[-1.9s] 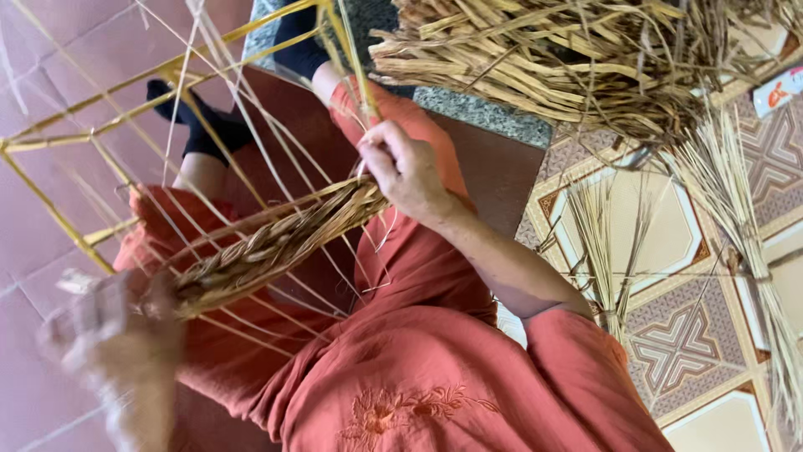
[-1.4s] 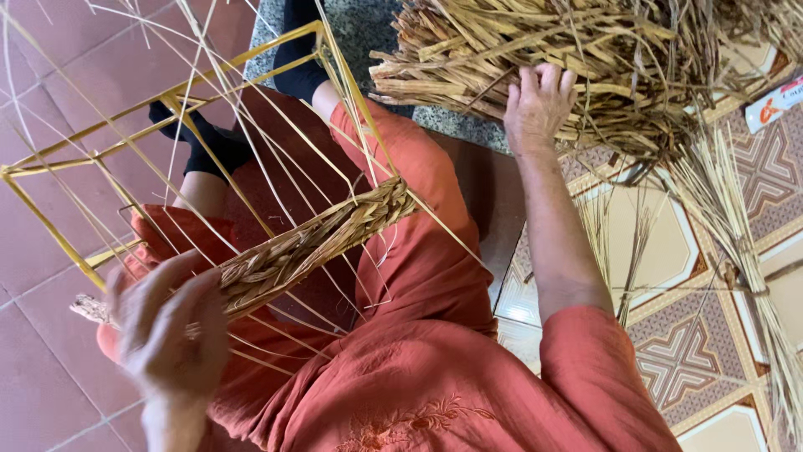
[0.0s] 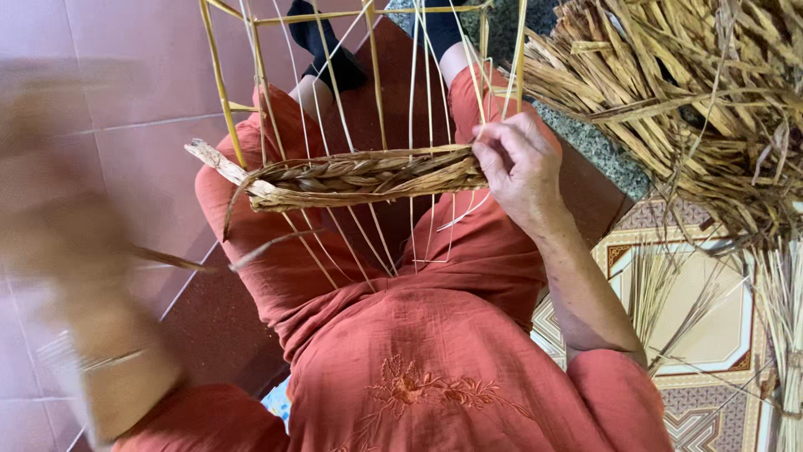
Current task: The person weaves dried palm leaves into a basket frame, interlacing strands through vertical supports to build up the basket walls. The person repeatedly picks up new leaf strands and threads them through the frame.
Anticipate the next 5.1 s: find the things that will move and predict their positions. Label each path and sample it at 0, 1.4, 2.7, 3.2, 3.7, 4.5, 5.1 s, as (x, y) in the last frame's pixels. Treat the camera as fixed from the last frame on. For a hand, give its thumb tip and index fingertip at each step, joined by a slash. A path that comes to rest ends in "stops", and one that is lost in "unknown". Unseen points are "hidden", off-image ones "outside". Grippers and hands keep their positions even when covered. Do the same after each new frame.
yellow basket frame with woven band: (370, 163) (376, 164) (386, 162) stops
thick dried leaf strand: hidden (340, 188) (240, 209) (296, 204) (296, 202) (288, 226) (285, 222)
slender pale-tipped leaf strand: (263, 246) (322, 172) (271, 219) (259, 225) (253, 225) (370, 144) (319, 146)
right hand: (479, 145)/(482, 132) (470, 170)/(459, 147) (453, 153)/(451, 149) (458, 132)/(465, 108) (440, 169)/(437, 145) (449, 135)/(452, 130) (439, 141)/(443, 123)

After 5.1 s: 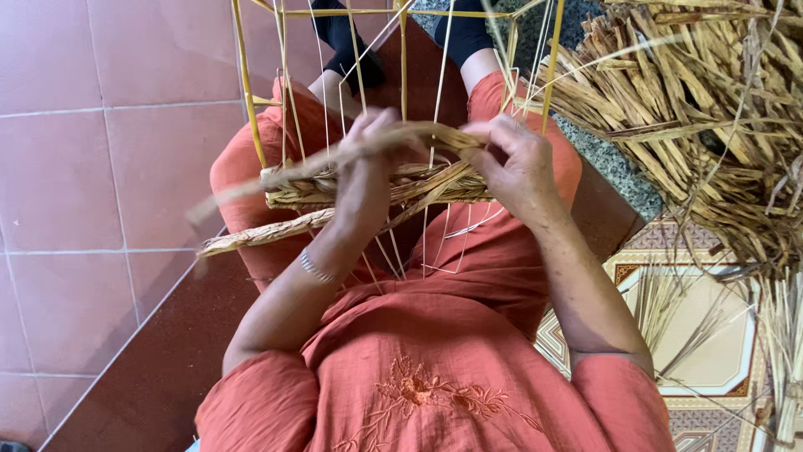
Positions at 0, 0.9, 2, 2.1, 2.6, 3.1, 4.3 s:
thick dried leaf strand: (299, 225) (290, 231) (360, 85) (358, 90) (231, 112) (295, 172) (297, 187)
slender pale-tipped leaf strand: (339, 151) (279, 163) (278, 172) (256, 166) (248, 207) (272, 228) (398, 66)
left hand: (392, 127)/(414, 144) (403, 199)/(388, 165) (434, 117)/(439, 108) (407, 124)/(419, 119) (388, 172)/(371, 115) (396, 217)/(380, 176) (391, 183)/(395, 168)
right hand: (460, 153)/(465, 135) (458, 141)/(473, 133) (456, 151)/(454, 143) (454, 146)/(452, 138) (440, 156)/(439, 155) (437, 144)/(434, 127) (432, 145)/(440, 132)

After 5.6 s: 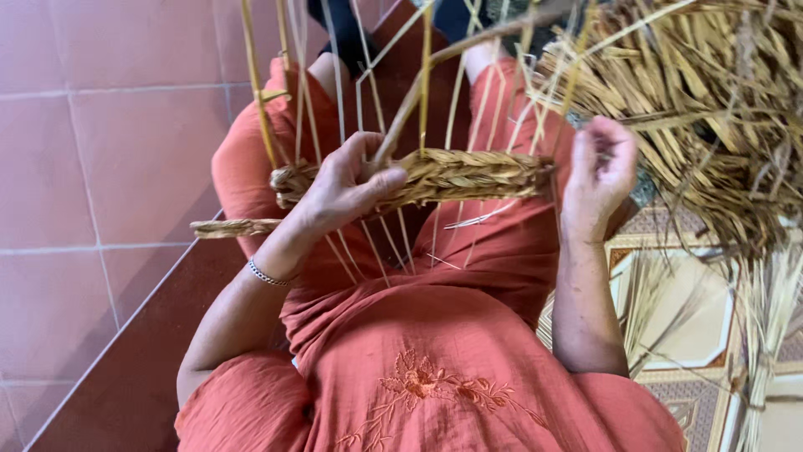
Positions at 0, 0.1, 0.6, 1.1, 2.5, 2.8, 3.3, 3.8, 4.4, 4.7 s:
yellow basket frame with woven band: (420, 166) (422, 165) (411, 167) (419, 159) (422, 167) (414, 170) (410, 167) (409, 167) (408, 162) (402, 165)
thick dried leaf strand: (251, 227) (254, 227) (254, 239) (354, 193) (329, 131) (284, 179) (245, 212) (318, 178) (233, 219) (223, 248)
slender pale-tipped leaf strand: (420, 82) (426, 77) (330, 115) (228, 174) (271, 192) (186, 269) (250, 232) (278, 169) (319, 79) (253, 107)
left hand: (387, 169)/(384, 157) (371, 151)/(373, 146) (307, 180)/(325, 187) (301, 191)/(264, 157) (356, 134)/(371, 133) (325, 185)/(352, 163) (341, 182)/(336, 170) (319, 183)/(322, 170) (383, 81)/(367, 70) (277, 110)/(298, 132)
right hand: (574, 133)/(582, 125) (564, 142)/(566, 136) (542, 132)/(531, 141) (511, 137)/(515, 126) (413, 140)/(415, 121) (403, 144)/(404, 143) (402, 133)/(406, 133) (389, 158)/(377, 136) (391, 146)/(391, 141) (386, 137)/(381, 129)

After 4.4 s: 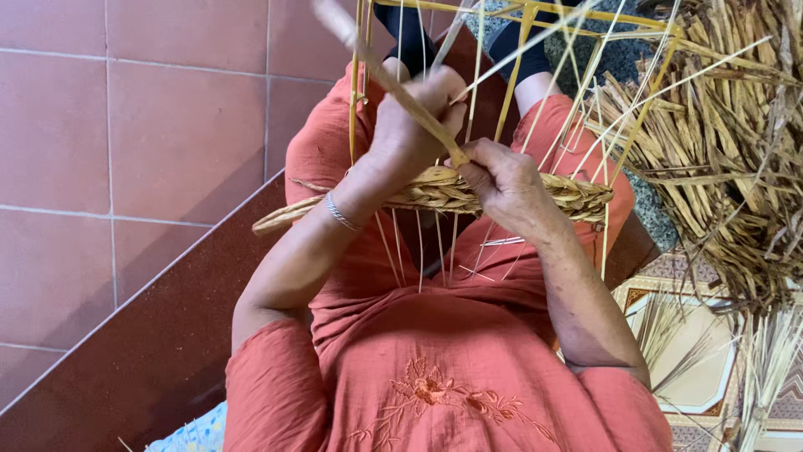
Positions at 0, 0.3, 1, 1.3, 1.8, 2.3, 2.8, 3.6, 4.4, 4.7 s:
yellow basket frame with woven band: (470, 185) (465, 187) (478, 187) (479, 183) (477, 167) (433, 145) (435, 146) (475, 176) (482, 184) (483, 186)
thick dried leaf strand: (295, 213) (282, 240) (409, 197) (386, 177) (401, 109) (422, 91) (306, 137) (320, 174) (284, 203) (371, 190)
slender pale-tipped leaf strand: (401, 94) (336, 110) (346, 187) (293, 158) (303, 182) (287, 197) (327, 193) (392, 185) (347, 202) (298, 152)
left hand: (459, 106)/(448, 93) (363, 118)/(379, 141) (390, 220)/(382, 204) (368, 180)/(374, 167) (433, 137)/(422, 130) (383, 115)/(397, 119) (394, 153)/(367, 111) (369, 201)/(370, 188) (418, 112)/(399, 107) (345, 165)/(355, 170)
right hand: (457, 166)/(457, 162) (454, 158)/(451, 150) (441, 151)/(444, 139) (430, 183)/(424, 159) (449, 141)/(439, 123) (436, 116)/(433, 107) (418, 123)/(415, 115) (412, 153)/(405, 138) (419, 163)/(418, 155) (404, 155)/(400, 143)

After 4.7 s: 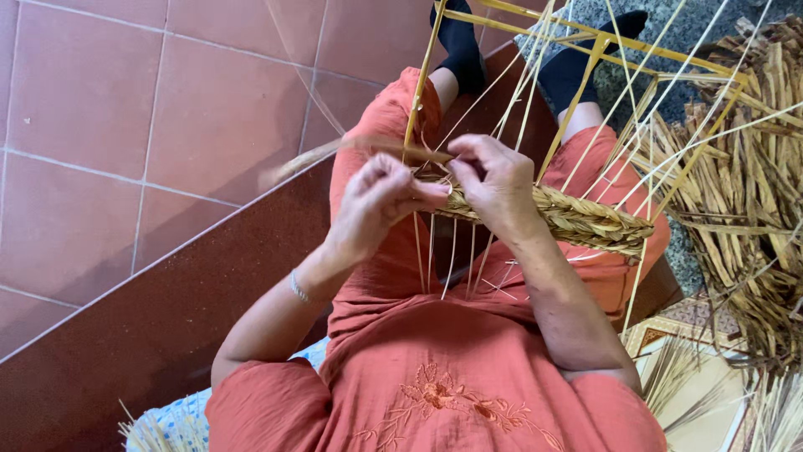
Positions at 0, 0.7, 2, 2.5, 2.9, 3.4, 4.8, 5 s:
yellow basket frame with woven band: (533, 203) (525, 206) (525, 198) (523, 201) (525, 198) (529, 196) (459, 212) (501, 233)
thick dried leaf strand: (420, 191) (414, 197) (346, 125) (361, 157) (382, 161) (373, 204) (331, 201) (347, 247)
slender pale-tipped leaf strand: (351, 143) (402, 168) (391, 214) (415, 184) (435, 139) (464, 73) hidden (338, 173)
small bundle of thin sticks: (665, 374) (665, 374) (665, 374) (665, 374) (665, 374) (665, 374) (635, 417) (643, 438)
left hand: (400, 162)/(407, 169) (391, 203)/(375, 180) (410, 176)/(401, 152) (389, 201)/(374, 181) (353, 157)/(357, 141) (415, 131)/(429, 112) (381, 173)/(387, 166) (458, 218)/(467, 213)
right hand: (454, 161)/(453, 149) (448, 158)/(460, 139) (434, 167)/(430, 154) (428, 148)/(450, 116) (417, 168)/(417, 149) (412, 151)/(424, 143) outside outside

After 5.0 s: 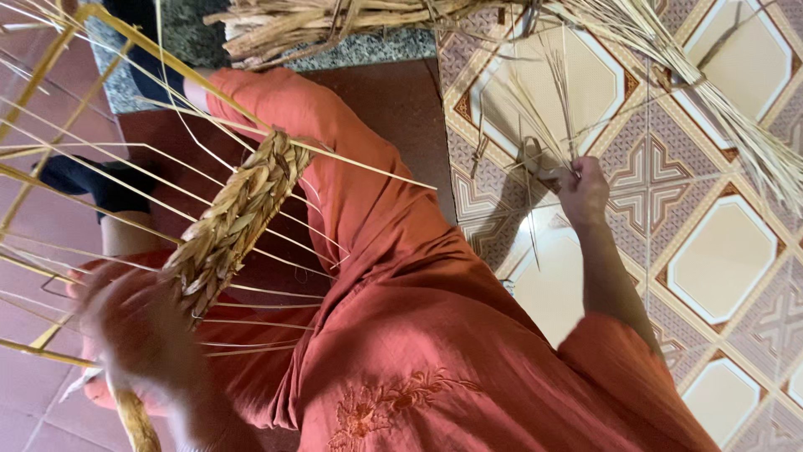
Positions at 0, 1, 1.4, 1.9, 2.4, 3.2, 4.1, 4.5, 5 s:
yellow basket frame with woven band: (220, 226) (191, 233) (191, 233) (191, 233) (191, 233) (119, 267) (127, 249) (129, 251) (158, 219)
thick dried leaf strand: (133, 414) (130, 389) (130, 389) (130, 389) (130, 389) outside (86, 362) (53, 346) (85, 285)
slender pale-tipped leaf strand: (83, 379) (73, 355) (73, 355) (73, 355) (73, 355) (73, 355) (6, 388) outside (62, 289)
small bundle of thin sticks: (542, 126) (433, 133) (481, 86) (433, 119) (433, 119) hidden hidden hidden hidden
single thin stick: hidden (410, 164) (288, 159) (295, 191) (242, 246) (212, 359) hidden hidden hidden
left hand: (152, 287)/(143, 280) (371, 159)/(365, 142) (192, 180)/(204, 183) (167, 193)/(174, 195) (227, 252)/(223, 236) (164, 368)/(142, 366) (125, 308)/(119, 300) (80, 316)/(59, 317) (105, 277)/(89, 260)
right hand: (558, 159)/(571, 152) (497, 167)/(507, 154) (518, 137)/(529, 126) (401, 192)/(385, 181) (286, 240)/(277, 240) (28, 333)/(15, 334) (59, 343)/(49, 346) (41, 311)/outside (55, 267)/(30, 267)

